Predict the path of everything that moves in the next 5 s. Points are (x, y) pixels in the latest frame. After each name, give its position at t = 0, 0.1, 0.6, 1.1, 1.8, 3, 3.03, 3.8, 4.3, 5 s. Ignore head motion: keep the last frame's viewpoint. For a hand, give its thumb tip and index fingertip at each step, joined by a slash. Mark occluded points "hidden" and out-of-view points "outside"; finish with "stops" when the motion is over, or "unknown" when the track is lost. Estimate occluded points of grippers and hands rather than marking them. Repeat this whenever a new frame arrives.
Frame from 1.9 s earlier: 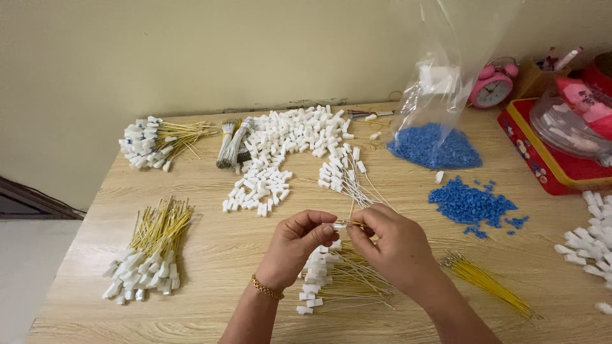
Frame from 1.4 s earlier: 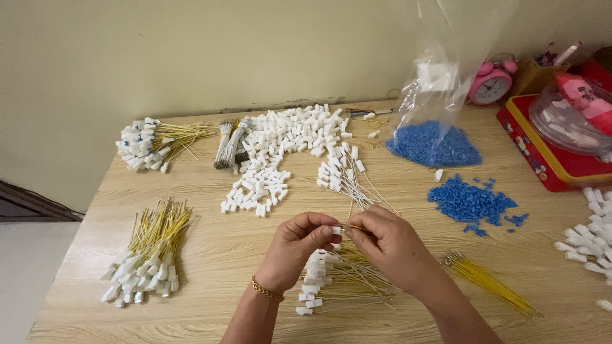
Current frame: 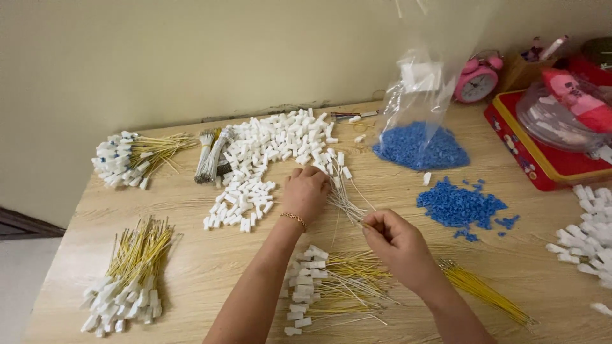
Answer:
small bunch of yellow wires: (368, 226) (371, 223) (367, 226) (367, 225) (347, 250) (342, 246) (343, 246) (363, 232) (344, 241) (340, 256)
white connector with wire: hidden hidden hidden hidden hidden hidden hidden hidden (294, 228) (321, 252)
left hand: (327, 185)/(326, 181) (327, 185)/(326, 183) (324, 185)/(325, 184) (317, 182)/(319, 181) (317, 248)/(326, 238) (324, 251)/(331, 246) (324, 251)/(331, 246) (299, 202)/(298, 191) (298, 230)/(297, 225) (309, 249)/(320, 244)
right hand: (366, 232)/(362, 227) (366, 229)/(363, 226) (362, 232)/(357, 227) (364, 233)/(358, 226) (343, 257)/(345, 248) (339, 256)/(343, 256) (338, 255)/(343, 256) (356, 241)/(354, 230) (340, 249)/(339, 241) (340, 261)/(342, 255)

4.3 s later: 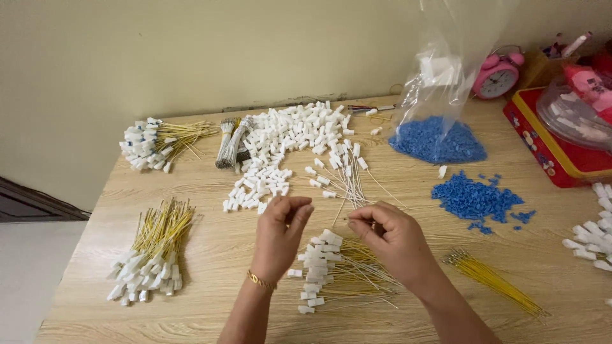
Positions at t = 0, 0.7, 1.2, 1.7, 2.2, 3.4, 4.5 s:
bundle of yellow wires: (491, 281) (491, 281) (491, 281) (491, 281) (490, 265) (496, 265) (532, 247)
small bunch of yellow wires: (356, 220) (352, 232) (354, 233) hidden hidden hidden hidden
white connector with wire: (308, 207) (334, 230) (340, 233) (331, 232) hidden hidden hidden
left hand: (311, 209)/(311, 205) (322, 226)/(332, 223) (330, 229)/(338, 227) (336, 245)/(338, 239) (365, 251)/(366, 242) (472, 327)/(474, 277) outside/(476, 302)
right hand: (352, 226)/(351, 220) (352, 237)/(354, 232) (354, 237)/(357, 233) (371, 245)/(372, 238) (475, 269)/(488, 255) (491, 272)/(496, 262) (511, 252)/(496, 248)

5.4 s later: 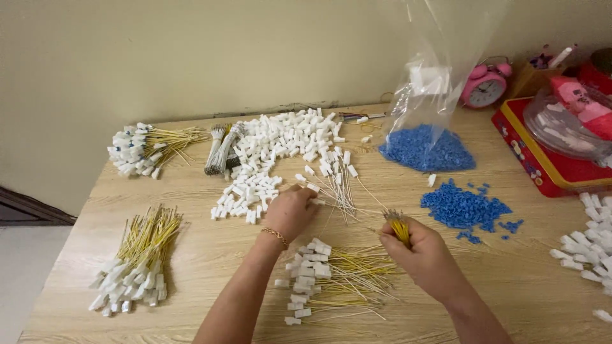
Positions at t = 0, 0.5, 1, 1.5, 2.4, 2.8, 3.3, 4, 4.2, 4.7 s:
bundle of yellow wires: (401, 230) (384, 231) (360, 260) (362, 266) (356, 256) (351, 259) (409, 207) (417, 208) (410, 215) (390, 227)
white connector with wire: (318, 202) (319, 212) (325, 255) (332, 259) (334, 251) (332, 253) hidden hidden hidden hidden
left hand: (316, 202)/(313, 197) (320, 218)/(317, 211) (313, 253)/(322, 248) (321, 256)/(330, 251) (323, 247)/(332, 246) (325, 250)/(332, 250) (327, 251)/(325, 248) (314, 190)/(311, 182) (315, 190)/(311, 187) (315, 189)/(319, 180)
right hand: (386, 240)/(385, 241) (366, 236)/(362, 233) (348, 261)/(352, 254) (347, 266)/(349, 259) (349, 259)/(349, 245) (344, 261)/(346, 255) (395, 216)/(388, 214) (397, 217)/(396, 214) (390, 219)/(389, 219) (377, 227)/(374, 229)

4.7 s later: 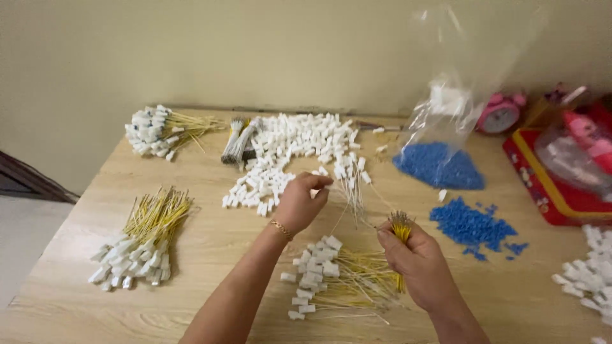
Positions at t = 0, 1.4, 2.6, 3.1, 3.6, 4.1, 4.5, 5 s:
bundle of yellow wires: (402, 235) (366, 253) (382, 232) (373, 244) (371, 248) (368, 246) (369, 239) (410, 221)
white connector with wire: (326, 185) (334, 251) hidden hidden hidden hidden hidden hidden
white connector with wire: hidden (316, 197) (317, 196) (344, 242) (347, 249) (350, 247) (325, 242) hidden
left hand: (325, 192)/(329, 184) (330, 256)/(330, 247) (318, 197)/(317, 193) (335, 239)/(346, 237) (339, 246)/(349, 242) (341, 244)/(348, 241) (343, 247)/(345, 247) (363, 177)/(367, 174)
right hand: (385, 235)/(381, 236) (355, 258)/(358, 254) (368, 238)/(365, 239) (359, 251)/(366, 247) (360, 257)/(366, 255) (359, 252)/(370, 254) (363, 244)/(370, 252) (400, 225)/(403, 232)

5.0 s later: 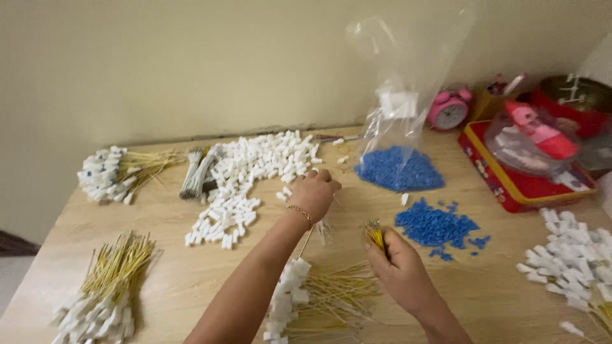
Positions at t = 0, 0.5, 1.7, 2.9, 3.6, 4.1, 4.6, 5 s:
bundle of yellow wires: (378, 238) (385, 237) (341, 276) (351, 250) (351, 253) (343, 276) (339, 283) (337, 273)
white connector with wire: hidden (331, 197) (317, 280) (317, 259) stops
white connector with wire: hidden hidden (273, 213) (284, 200) (295, 237) (307, 277) (311, 278) (313, 274)
left hand: (330, 195)/(335, 191) (332, 201)/(335, 197) (307, 275)/(320, 274) (284, 206)/(285, 197) (287, 241)/(290, 237) (297, 271)/(313, 270) (298, 263)/(313, 279) (303, 259)/(314, 280)
right hand: (368, 244)/(372, 250) (364, 245)/(363, 243) (326, 288)/(334, 287) (343, 260)/(336, 261) (336, 266)/(334, 261) (330, 286)/(330, 281) (325, 291)/(331, 283) (328, 283)/(334, 279)

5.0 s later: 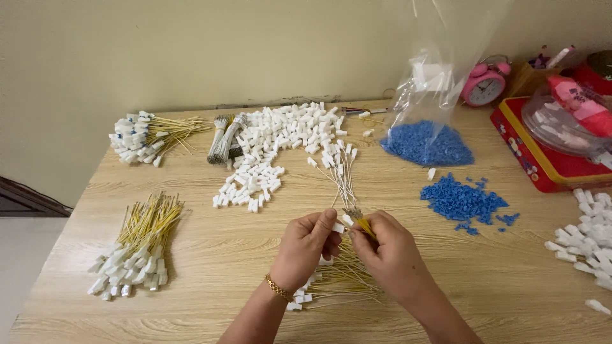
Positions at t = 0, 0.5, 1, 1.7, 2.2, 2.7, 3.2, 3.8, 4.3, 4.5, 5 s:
bundle of yellow wires: (363, 226) (357, 221) (381, 199) (378, 204) (366, 222) (373, 224) (369, 224) (359, 225) (380, 199) stops
white connector with wire: (338, 227) (339, 224) (334, 211) stops
white connector with wire: (312, 161) (312, 161) (312, 161) (312, 177) (343, 226) (339, 225) (342, 226) (344, 226) (329, 215) stops
left hand: (330, 213)/(339, 233) (334, 209)/(339, 230) (320, 173)/(316, 172) (313, 180)/(313, 179) (340, 225)/(344, 223) (334, 219)/(342, 219) (334, 218)/(341, 221) (342, 223)/(347, 226) (330, 179)/(332, 178) (324, 170)/(330, 160) (329, 175)/(325, 170)
right hand: (354, 234)/(359, 231) (348, 228)/(354, 227) (372, 208)/(365, 207) (365, 211)/(364, 217) (352, 231)/(348, 231) (359, 232)/(360, 232) (356, 234)/(361, 233) (352, 232)/(354, 230) (373, 209)/(368, 210) (372, 208)/(369, 213) (369, 211)/(364, 211)

